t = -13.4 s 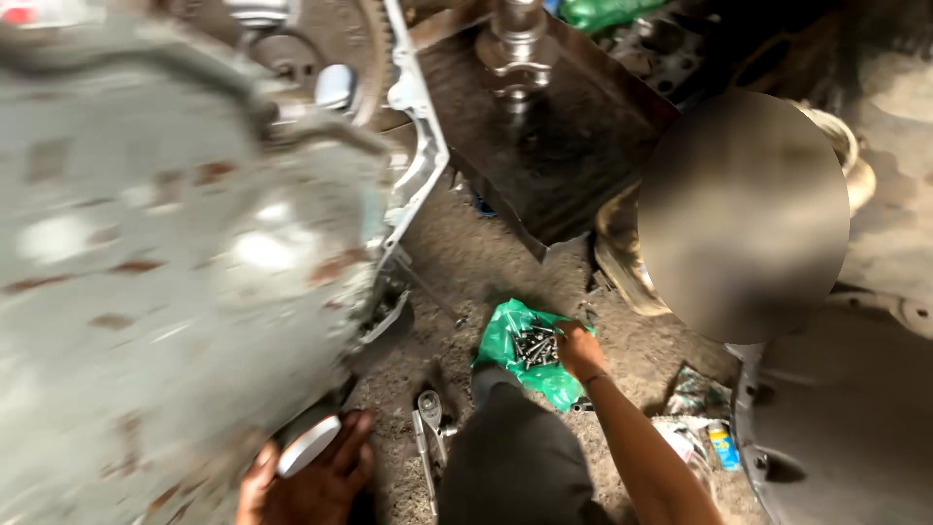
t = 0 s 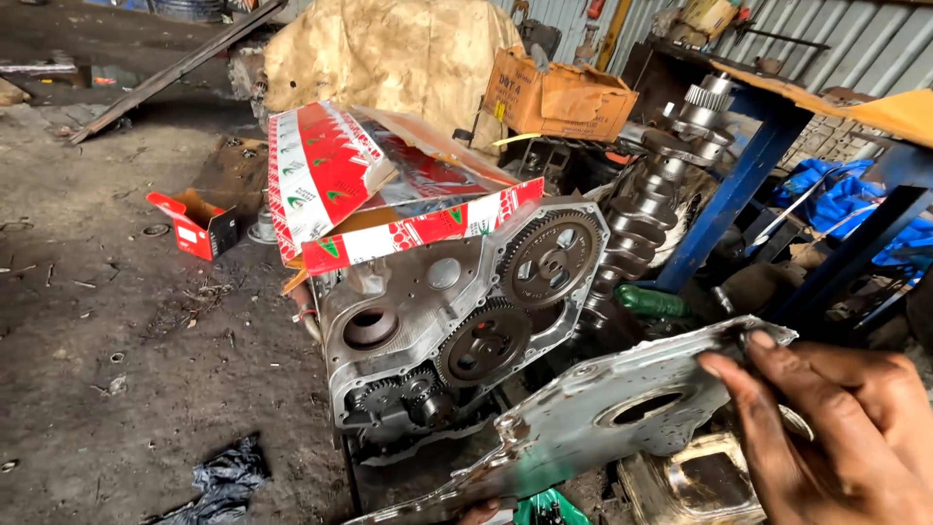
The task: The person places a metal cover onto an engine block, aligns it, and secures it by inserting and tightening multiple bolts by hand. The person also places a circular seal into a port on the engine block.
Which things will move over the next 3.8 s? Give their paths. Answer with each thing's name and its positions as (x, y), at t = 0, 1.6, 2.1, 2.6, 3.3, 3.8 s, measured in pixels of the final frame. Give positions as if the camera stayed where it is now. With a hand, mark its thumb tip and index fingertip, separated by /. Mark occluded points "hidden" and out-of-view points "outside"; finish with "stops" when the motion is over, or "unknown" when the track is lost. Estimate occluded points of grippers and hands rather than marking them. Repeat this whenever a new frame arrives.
grey metal timing cover: (612, 420) (589, 364) (543, 364) (538, 356) (530, 346) (525, 344)
white plastic seal ring: hidden (486, 468) (471, 472) (465, 471) (465, 466) (461, 456)
left hand: (488, 517)/(498, 481) (475, 462)/(489, 462) (466, 459)/(475, 465) (460, 455)/(466, 457) (465, 443)/(469, 456) (454, 438)/(463, 446)

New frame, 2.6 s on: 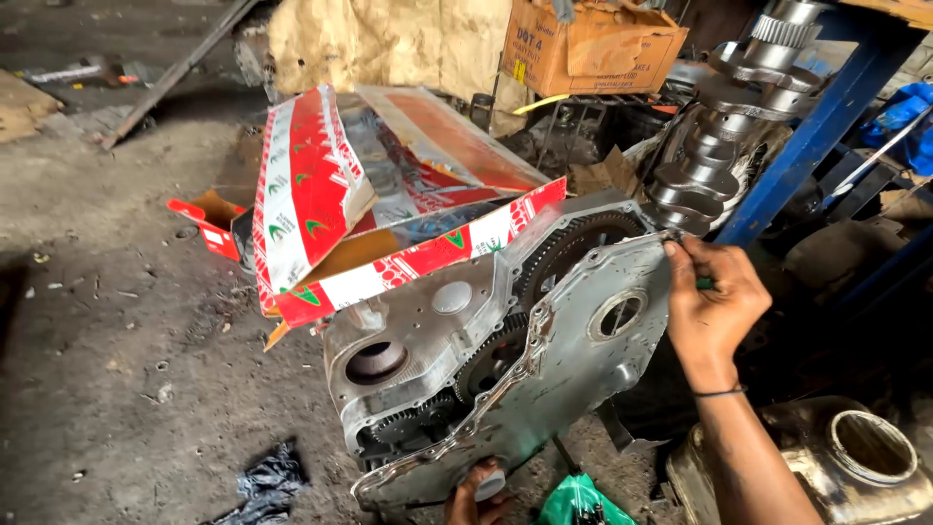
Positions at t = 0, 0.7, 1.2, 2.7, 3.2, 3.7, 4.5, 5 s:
grey metal timing cover: (561, 372) (552, 358) (546, 357) (545, 355) (544, 352) (537, 348) (550, 335) (557, 330)
white plastic seal ring: (488, 483) (489, 476) (483, 467) (487, 468) (486, 466) (481, 462) (482, 462) (481, 453)
left hand: (482, 467)/(490, 465) (488, 452)/(494, 463) (474, 449)/(486, 454) (480, 445)/(486, 457) (482, 450)/(485, 452) (477, 442)/(482, 454) (470, 451)/(486, 450) (475, 437)/(486, 444)
right hand: (673, 245)/(688, 239) (660, 229)/(673, 219) (661, 230)/(672, 214) (651, 215)/(667, 222) (653, 206)/(665, 231) (649, 207)/(660, 241) (592, 363)/(607, 389) (521, 442)/(535, 466)

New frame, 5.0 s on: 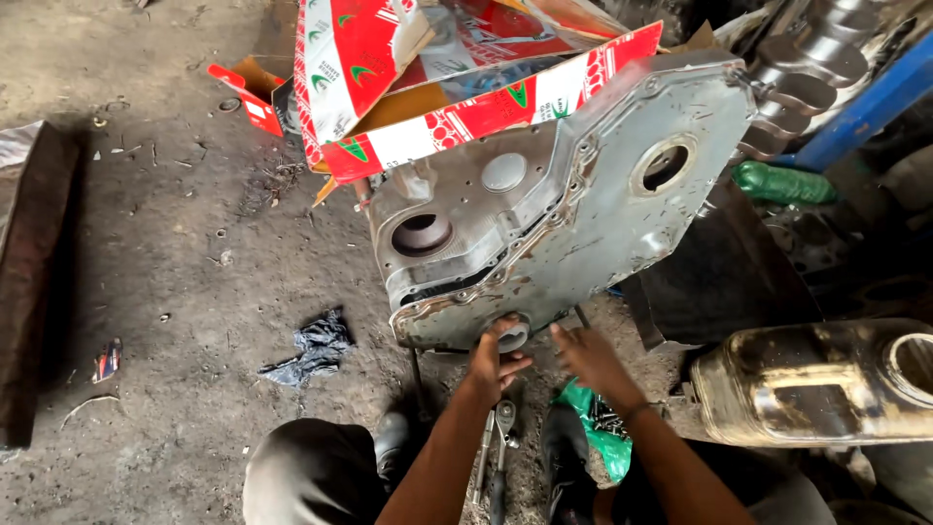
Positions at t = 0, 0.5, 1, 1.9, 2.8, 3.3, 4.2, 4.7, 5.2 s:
grey metal timing cover: (601, 226) (601, 221) (601, 221) (604, 217) (610, 218) (613, 214) (618, 211) (608, 219) (606, 218)
left hand: (506, 322)/(516, 331) (509, 316)/(517, 331) (511, 311)/(519, 330) (491, 318)/(499, 336) (494, 318)/(502, 336) (498, 317)/(502, 334) (493, 318)/(491, 320) (487, 316)/(488, 328) (494, 311)/(503, 328)
right hand: (551, 330)/(561, 354) (544, 320)/(530, 334) (547, 319)/(533, 331) (533, 318)/(528, 324) (534, 307)/(525, 315) (526, 306)/(524, 322) (516, 313)/(516, 322) (543, 318)/(539, 325) (571, 325)/(555, 323)

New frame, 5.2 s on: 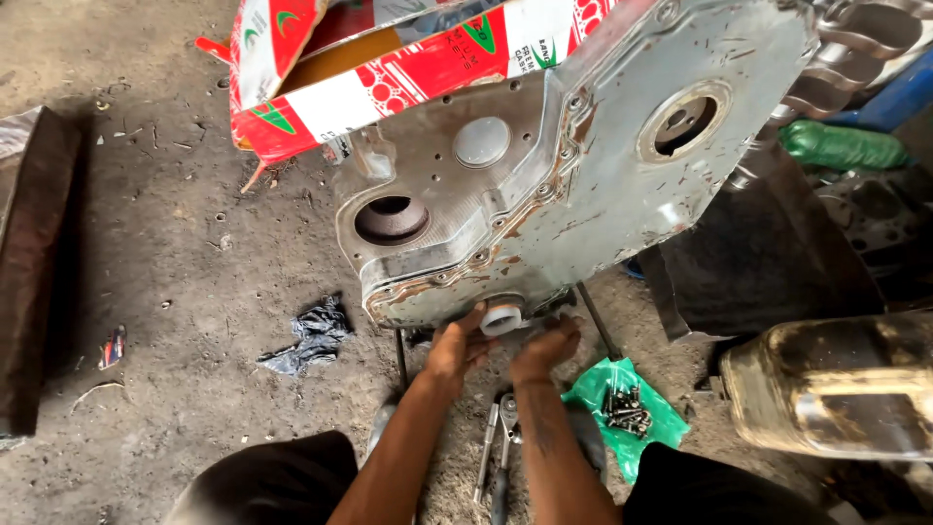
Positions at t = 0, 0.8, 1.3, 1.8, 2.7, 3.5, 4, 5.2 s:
grey metal timing cover: (612, 197) (625, 203) (639, 208) (647, 216) (641, 220) (654, 192) (637, 188) (655, 183)
white plastic seal ring: (500, 319) (511, 326) (503, 332) (500, 338) (504, 350) (501, 327) (506, 328) (519, 321)
left hand: (479, 307)/(492, 325) (492, 315)/(489, 341) (487, 321)/(479, 341) (475, 330)/(478, 341) (473, 338)/(472, 336) (465, 336)/(475, 330) (438, 354)/(437, 351) (481, 339)/(490, 348)
right hand: (574, 319)/(557, 315) (588, 323)/(573, 313) (579, 316)/(563, 305) (512, 314)/(516, 323) (501, 322)/(503, 329) (509, 310)/(514, 312) (516, 318)/(515, 323) (533, 326)/(526, 334)

